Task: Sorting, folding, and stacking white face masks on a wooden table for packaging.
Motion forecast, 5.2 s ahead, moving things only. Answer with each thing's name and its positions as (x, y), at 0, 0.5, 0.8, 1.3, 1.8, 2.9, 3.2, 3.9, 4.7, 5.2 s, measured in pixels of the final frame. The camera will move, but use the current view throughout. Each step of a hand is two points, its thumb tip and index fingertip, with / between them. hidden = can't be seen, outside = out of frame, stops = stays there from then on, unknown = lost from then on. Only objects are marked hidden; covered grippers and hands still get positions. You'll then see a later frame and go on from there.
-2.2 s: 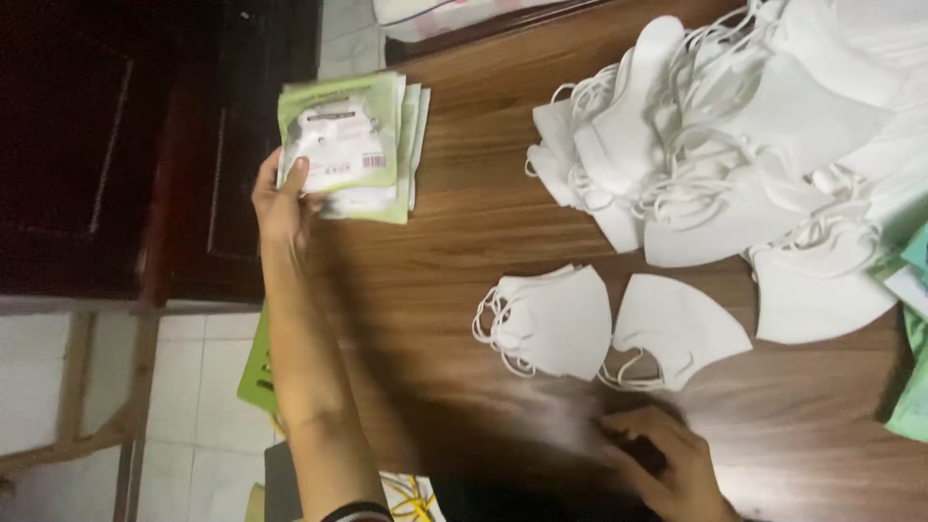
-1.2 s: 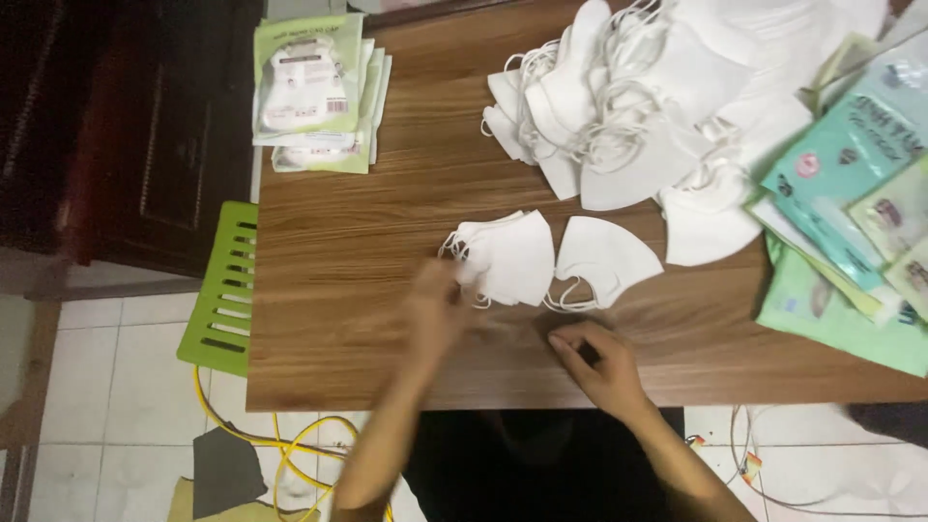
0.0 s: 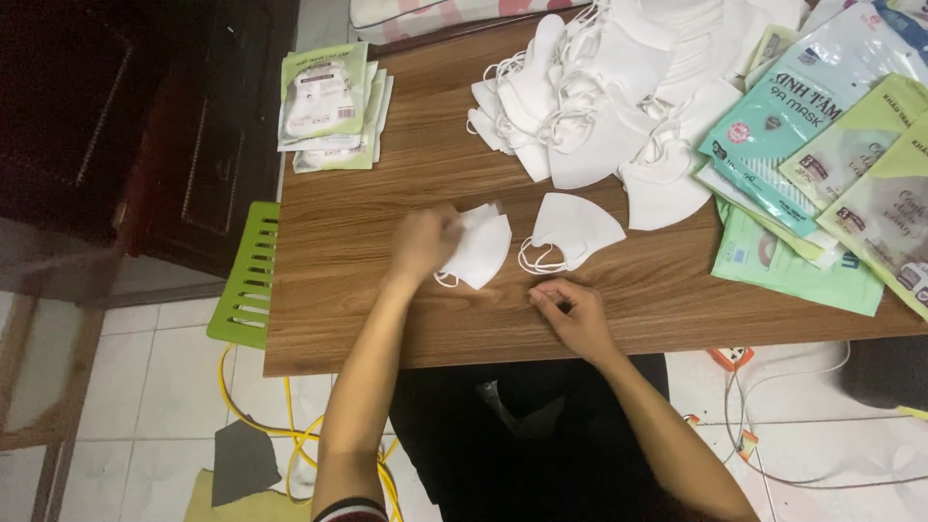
white face mask: (476, 244) (468, 256) (498, 315) (410, 287) (390, 286) (457, 264) (455, 260) (460, 260) (459, 267) (470, 269)
white face mask: hidden hidden (466, 247) (462, 266) (483, 237) (470, 265) (468, 269) (466, 265) hidden hidden
left hand: (463, 234)/(465, 230) (443, 280)/(438, 264) (489, 332)/(484, 309) (401, 290)/(398, 276) (378, 290)/(377, 275) (443, 265)/(453, 252) (430, 263)/(453, 251) (453, 258)/(466, 264) (445, 266)/(454, 256) (458, 265)/(466, 259)
right hand: (531, 293)/(530, 292) (529, 295)/(531, 280) (513, 317)/(510, 307) (477, 294)/(482, 263) (507, 254)/(513, 235) (471, 287)/(471, 273) (468, 284)/(473, 274) (466, 288)/(471, 279) (512, 250)/(514, 253) (516, 265)/(524, 241)

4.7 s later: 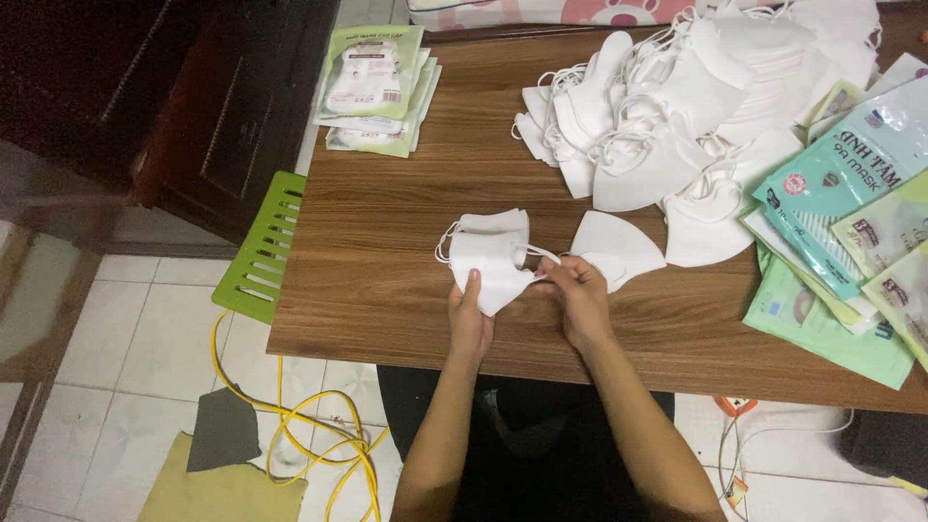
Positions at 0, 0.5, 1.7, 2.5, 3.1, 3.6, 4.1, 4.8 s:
white face mask: (486, 270) (498, 274) (473, 311) (459, 318) (422, 304) (458, 277) (473, 145) (498, 157)
white face mask: (494, 223) (494, 223) (494, 223) (494, 223) (491, 227) (506, 216) (573, 172) (532, 166)
left hand: (473, 266)/(482, 257) (486, 268)/(494, 262) (454, 311)/(469, 305) (457, 314)/(466, 316) (414, 304)/(421, 289) (437, 281)/(451, 250) (471, 141)/(470, 145) (499, 154)/(517, 154)
right hand: (544, 261)/(545, 264) (547, 277)/(559, 254) (486, 325)/(482, 297) (472, 314)/(475, 314) (486, 268)/(488, 248) (495, 262)/(496, 250) (552, 199)/(557, 199) (513, 180)/(516, 178)

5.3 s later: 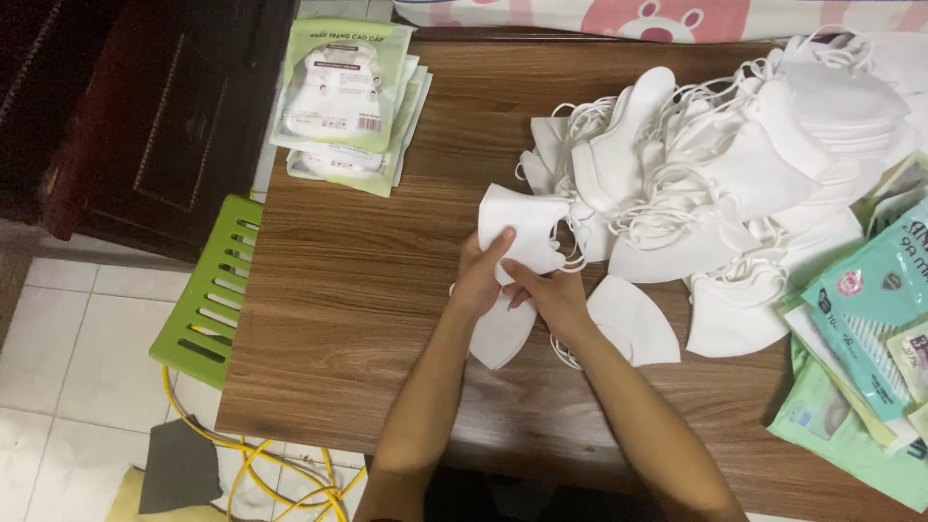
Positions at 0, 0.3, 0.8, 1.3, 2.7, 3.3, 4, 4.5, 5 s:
white face mask: (519, 229) (522, 226) (527, 226) (419, 208) (500, 223) (531, 238) (531, 244) (534, 247) (428, 222)
white face mask: (502, 332) (502, 332) (502, 332) (497, 298) (521, 279) (536, 267) (539, 261) (542, 260) hidden
left hand: (517, 230)/(517, 229) (510, 227)/(518, 225) (507, 227)/(510, 201) (404, 215)/(403, 198) (492, 232)/(503, 233) (507, 238)/(533, 241) (529, 247)/(537, 260) (537, 253)/(539, 267) (419, 210)/(426, 209)
right hand: (500, 262)/(503, 263) (505, 261)/(506, 270) (510, 262)/(509, 269) (454, 324)/(479, 296) (532, 285)/(554, 284) (538, 271)/(569, 286) (537, 270)/(561, 288) (542, 266)/(552, 286) (497, 324)/(513, 290)

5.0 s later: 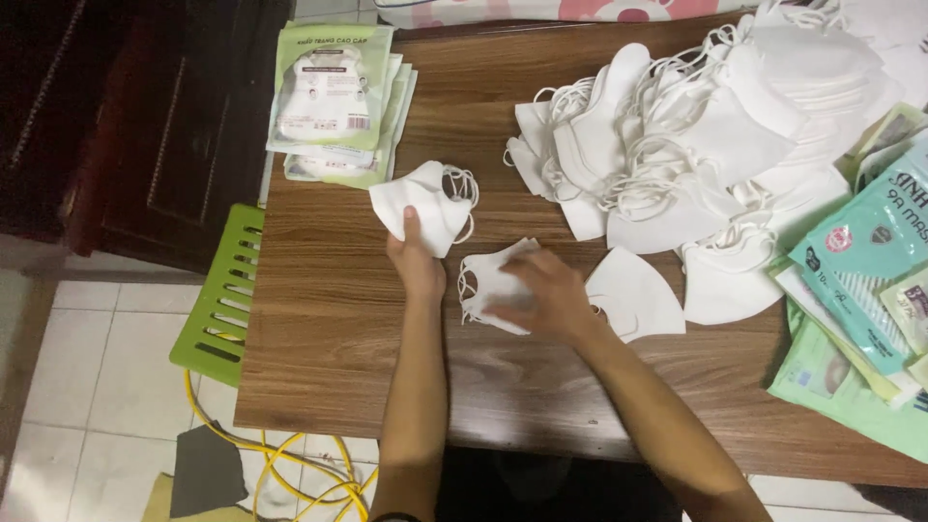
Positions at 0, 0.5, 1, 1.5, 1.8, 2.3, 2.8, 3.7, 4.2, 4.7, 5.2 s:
white face mask: (418, 210) (420, 209) (421, 208) (431, 203) (458, 201) (454, 204) (512, 227) (503, 218) (515, 227) (486, 218) (420, 209)
white face mask: (502, 286) (493, 284) (496, 280) (503, 248) (500, 247) (523, 255) (478, 310) (528, 237) (530, 234) hidden hidden
white face mask: hidden hidden hidden (512, 298) (512, 298) (512, 298) (512, 298) (512, 298) (512, 298) (512, 298) (493, 274)
left hand: (408, 199)/(415, 199) (407, 199)/(417, 199) (410, 198)/(417, 198) (422, 206)/(427, 201) (446, 217)/(438, 193) (444, 214)/(437, 192) (502, 234)/(512, 235) (489, 223)/(501, 208) (509, 230)/(515, 224) (481, 212)/(489, 213) (412, 208)/(413, 204)
right hand: (490, 303)/(503, 269) (497, 312)/(492, 295) (493, 313)/(488, 299) (532, 272)/(541, 236) (523, 257)/(531, 248) (555, 265)/(566, 238) (501, 302)/(505, 295) (536, 239)/(545, 252) (533, 238)/(542, 254) (518, 249)/(528, 251) (492, 313)/(491, 282)

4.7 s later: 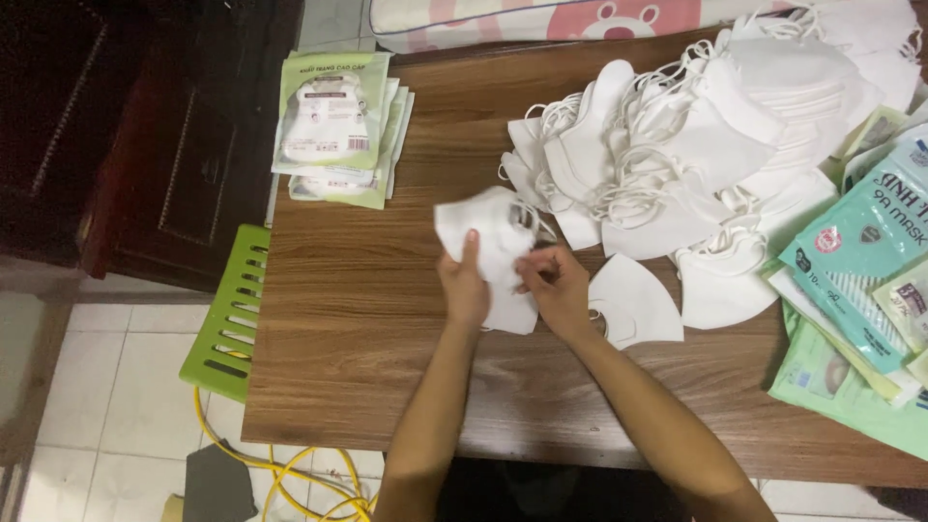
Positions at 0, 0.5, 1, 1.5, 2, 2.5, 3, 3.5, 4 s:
white face mask: (481, 232) (417, 226) (412, 224) (484, 226) (502, 229) (502, 231) (519, 248) (520, 248) (445, 229)
white face mask: (512, 310) (492, 287) (507, 260) (499, 303) (518, 259) (514, 274) (521, 254) (521, 254) hidden
white face mask: hidden hidden (508, 317) (508, 317) (508, 317) (508, 317) (508, 317) (508, 317) (491, 297)
left hand: (476, 227)/(484, 228) (410, 225)/(411, 221) (403, 224)/(406, 221) (476, 233)/(480, 239) (509, 248)/(511, 238) (505, 244)/(510, 241) (491, 240)/(511, 237) (518, 249)/(522, 250) (438, 225)/(442, 225)
right hand: (513, 261)/(523, 263) (490, 325)/(488, 294) (535, 270)/(534, 262) (512, 305)/(501, 277) (537, 248)/(530, 240) (507, 277)/(509, 274) (521, 260)/(533, 266) (517, 259)/(529, 269) (492, 297)/(497, 284)

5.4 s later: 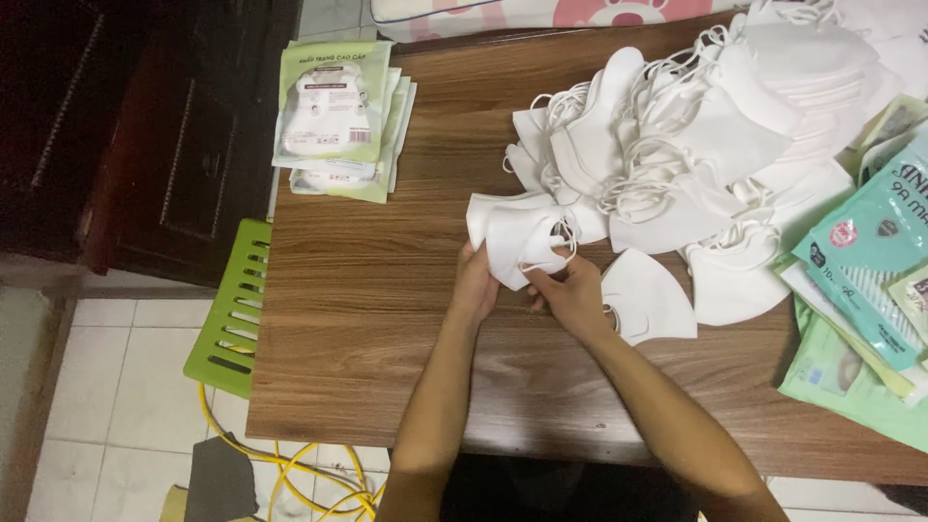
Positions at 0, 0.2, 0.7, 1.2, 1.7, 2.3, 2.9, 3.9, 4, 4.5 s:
white face mask: (502, 229) (514, 236) (511, 234) (478, 227) (481, 228) (483, 231) (488, 230) (503, 236) (505, 233) (506, 242)
white face mask: (737, 286) (737, 286) (737, 286) (745, 276) (694, 282) (621, 289) (629, 291) (622, 389) (510, 350) (507, 261)
left hand: (497, 231)/(502, 222) (482, 218)/(503, 213) (509, 227)/(509, 228) (474, 218)/(476, 213) (477, 221)/(477, 213) (478, 222)/(483, 217) (481, 221)/(485, 218) (494, 229)/(499, 224) (503, 234)/(505, 225) (478, 224)/(507, 223)
right hand: (527, 272)/(530, 266) (527, 270)/(529, 267) (522, 270)/(525, 269) (678, 244)/(721, 219) (734, 253)/(730, 252) (642, 281)/(680, 249) (670, 281)/(680, 276) (602, 336)/(608, 328) (506, 311)/(531, 311) (508, 232)/(528, 221)

